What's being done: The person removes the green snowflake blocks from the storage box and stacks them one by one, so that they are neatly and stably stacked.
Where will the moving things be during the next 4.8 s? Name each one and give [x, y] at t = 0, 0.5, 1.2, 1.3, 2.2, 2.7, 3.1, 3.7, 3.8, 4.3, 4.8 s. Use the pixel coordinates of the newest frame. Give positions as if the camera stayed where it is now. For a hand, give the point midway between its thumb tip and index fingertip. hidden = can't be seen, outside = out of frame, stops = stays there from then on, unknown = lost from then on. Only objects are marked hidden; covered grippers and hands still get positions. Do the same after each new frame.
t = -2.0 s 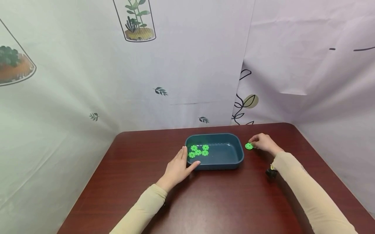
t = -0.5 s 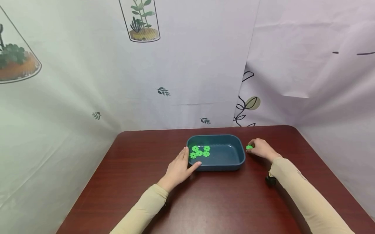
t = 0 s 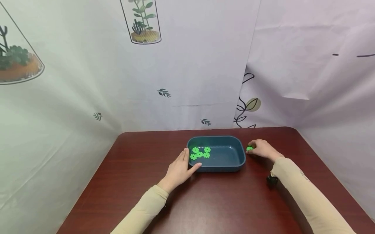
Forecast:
green snowflake block: [200, 155] [200, 155] [200, 155] [200, 155] [200, 155] [200, 155] [200, 154] [204, 155] [206, 155] [216, 154] [218, 151]
green snowflake block: [207, 150] [207, 150] [207, 150] [207, 150] [207, 150] [207, 150] [207, 151] [211, 153] [213, 153] [223, 153] [224, 153]
green snowflake block: [206, 155] [206, 155] [206, 155] [206, 155] [206, 155] [206, 155] [207, 156] [212, 157] [213, 156] [223, 157] [224, 157]
right hand: [247, 150] [243, 134] [215, 132] [211, 133] [203, 151] [197, 155] [197, 158] [201, 158] [204, 158] [214, 156] [216, 151]

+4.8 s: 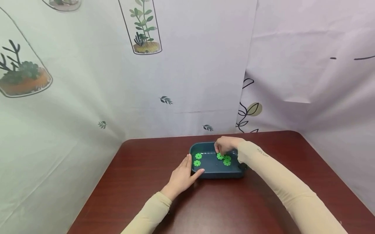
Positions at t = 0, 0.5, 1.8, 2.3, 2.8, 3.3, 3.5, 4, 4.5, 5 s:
green snowflake block: [220, 156] [218, 143] [250, 136] [254, 148] [254, 154] stops
right hand: [219, 156] [216, 143] [251, 134] [255, 146] [255, 153] [255, 153] [254, 156] [253, 157] stops

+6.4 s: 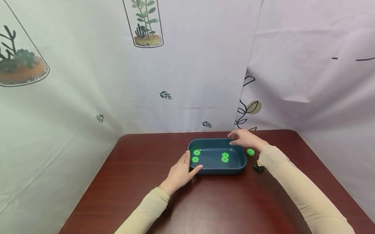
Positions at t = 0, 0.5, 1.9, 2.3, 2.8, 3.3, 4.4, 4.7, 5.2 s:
green snowflake block: [225, 155] [225, 155] [225, 157] [225, 155] [228, 145] [240, 138] [250, 150] stops
right hand: [228, 141] [221, 150] [222, 160] [222, 157] [225, 147] [237, 139] [249, 151] stops

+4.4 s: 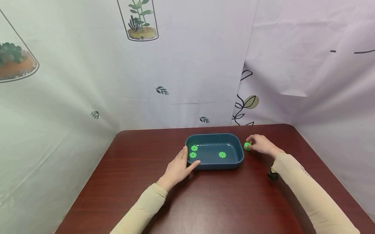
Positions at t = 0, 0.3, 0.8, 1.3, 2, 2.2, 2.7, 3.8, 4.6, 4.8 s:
right hand: [247, 146] [246, 147] [246, 147] [245, 141] [233, 132] [226, 131] [218, 133] [219, 153] [219, 157] [219, 158]

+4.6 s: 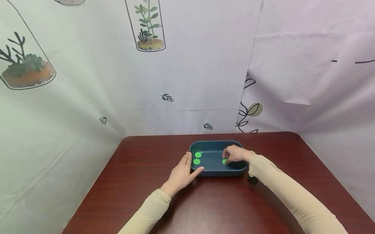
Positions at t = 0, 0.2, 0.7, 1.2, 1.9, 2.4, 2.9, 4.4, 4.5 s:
green snowflake block: [226, 161] [225, 162] [225, 164] [222, 155] [226, 140] [241, 132] [251, 130] [252, 152] [251, 152]
right hand: [223, 164] [223, 164] [222, 165] [220, 155] [225, 139] [241, 131] [251, 129] [253, 150] [253, 151]

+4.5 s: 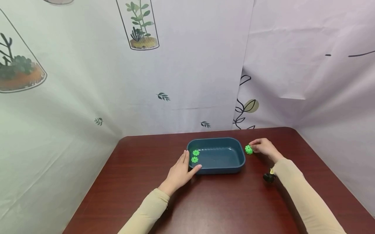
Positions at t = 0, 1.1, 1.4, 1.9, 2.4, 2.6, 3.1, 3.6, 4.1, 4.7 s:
right hand: [250, 147] [251, 148] [251, 148] [252, 146] [248, 140] [243, 137] [230, 133] [216, 134] [204, 138] [196, 145]

